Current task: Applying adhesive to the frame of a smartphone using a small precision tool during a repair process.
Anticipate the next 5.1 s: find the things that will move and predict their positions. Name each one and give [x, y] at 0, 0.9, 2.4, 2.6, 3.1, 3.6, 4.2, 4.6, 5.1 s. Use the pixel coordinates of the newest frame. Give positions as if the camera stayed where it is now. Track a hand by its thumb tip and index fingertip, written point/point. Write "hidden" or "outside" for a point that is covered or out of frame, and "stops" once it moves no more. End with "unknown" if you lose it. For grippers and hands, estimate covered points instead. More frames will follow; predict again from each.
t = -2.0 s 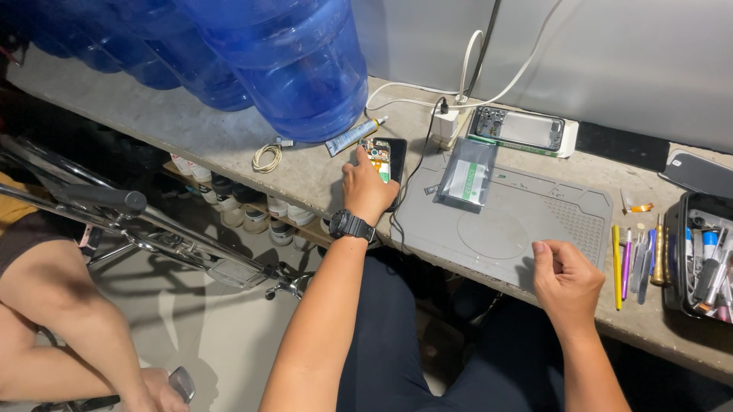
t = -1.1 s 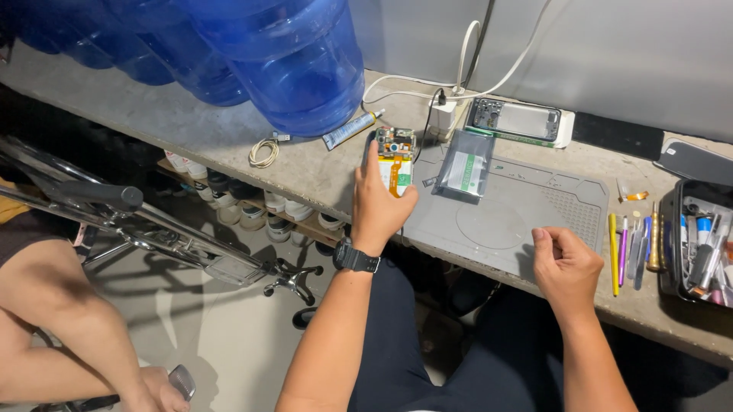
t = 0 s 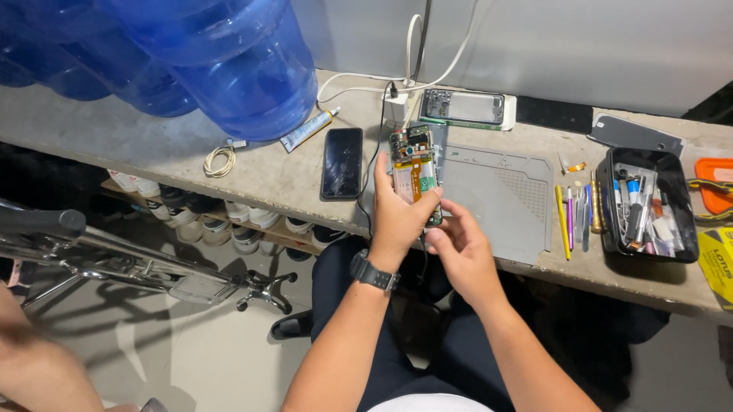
opened smartphone with exposed battery and circuit board: [416, 174] [400, 204] [426, 215] [426, 215] [424, 215] [441, 214] [429, 211] [413, 209] [409, 205]
left hand: [442, 193]/[385, 154] [389, 184]/[417, 174] [395, 183]/[409, 179] [395, 185]/[407, 184] [406, 204]/[411, 187] [456, 229]/[444, 191] [471, 242]/[429, 172] [462, 239]/[422, 173] [460, 233]/[423, 182]
right hand: [434, 230]/[442, 203] [430, 238]/[442, 224] [456, 240]/[456, 237] [454, 241]/[454, 238] [451, 238]/[453, 231] [454, 235]/[452, 234] [456, 228]/[449, 232] [457, 235]/[461, 228] [446, 235]/[449, 227]

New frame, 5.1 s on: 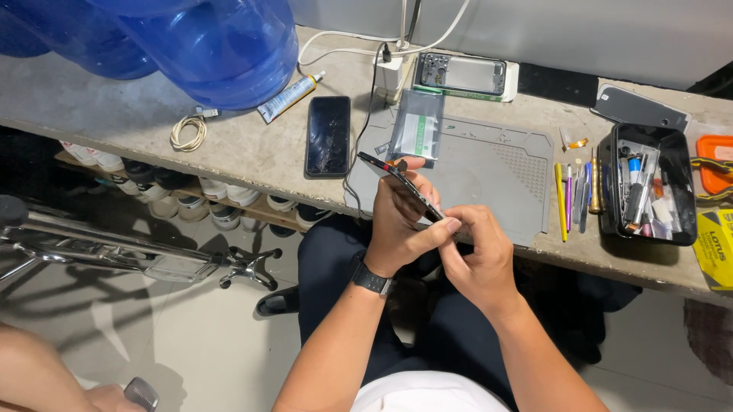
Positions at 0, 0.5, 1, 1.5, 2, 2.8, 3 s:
opened smartphone with exposed battery and circuit board: [405, 190] [403, 188] [421, 187] [432, 184] [439, 185] [455, 179] [456, 179]
left hand: [461, 222]/[421, 164] [451, 220]/[418, 171] [461, 223]/[441, 202] [472, 222]/[446, 204] [480, 224]/[451, 199] [492, 215]/[462, 185] [493, 218]/[464, 184]
right hand: [445, 223]/[448, 214] [466, 213]/[453, 201] [453, 198]/[440, 191] [462, 195]/[451, 188] [464, 196]/[456, 189] [483, 186]/[477, 180] [483, 186]/[478, 179]

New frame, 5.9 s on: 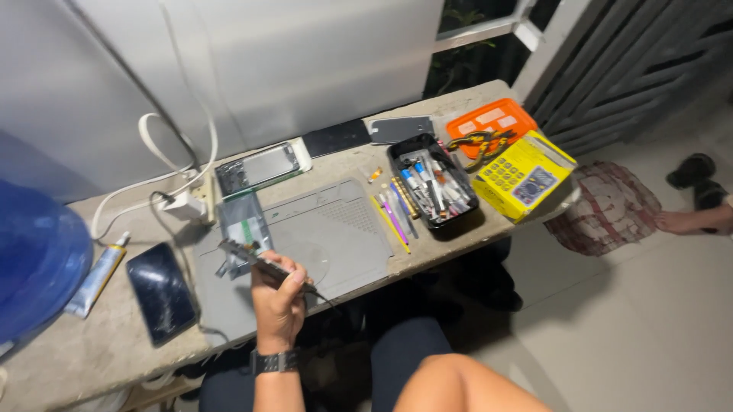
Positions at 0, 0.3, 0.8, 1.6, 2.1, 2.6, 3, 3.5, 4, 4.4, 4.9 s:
opened smartphone with exposed battery and circuit board: [263, 267] [271, 265] [292, 264] [295, 266] stops
left hand: [300, 271]/[277, 262] [311, 273]/[281, 263] [328, 285]/[299, 262] [336, 283]/[312, 259] [341, 282]/[318, 257] [337, 284]/[319, 261] stops
right hand: outside [314, 291]/[306, 297] [319, 254]/[313, 254] [311, 260]/[308, 259] [312, 259]/[311, 258] [307, 262]/[307, 263] [307, 263]/[307, 262] [308, 261]/[309, 261] stops

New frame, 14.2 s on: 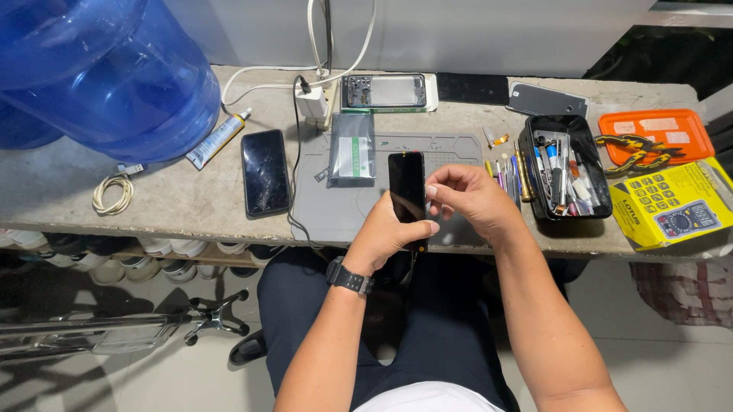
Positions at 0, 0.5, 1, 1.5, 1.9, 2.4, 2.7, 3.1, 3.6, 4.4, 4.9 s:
left hand: [438, 227]/[424, 197] [439, 228]/[425, 197] [439, 229]/[424, 196] [437, 230]/[423, 197] [439, 229]/[424, 196] [440, 229]/[426, 194] [438, 230]/[424, 197] [437, 231]/[424, 198] [444, 228]/[430, 194] [439, 241]/[410, 206] [441, 231]/[412, 201]
right hand: [423, 190]/[423, 188] [423, 191]/[423, 188] [423, 192]/[423, 189] [424, 190]/[423, 188] [424, 192]/[423, 190] [425, 192]/[424, 189] [424, 192]/[424, 189] [425, 193]/[424, 190] [425, 193]/[425, 190] [441, 210]/[434, 203] [448, 193]/[441, 193]

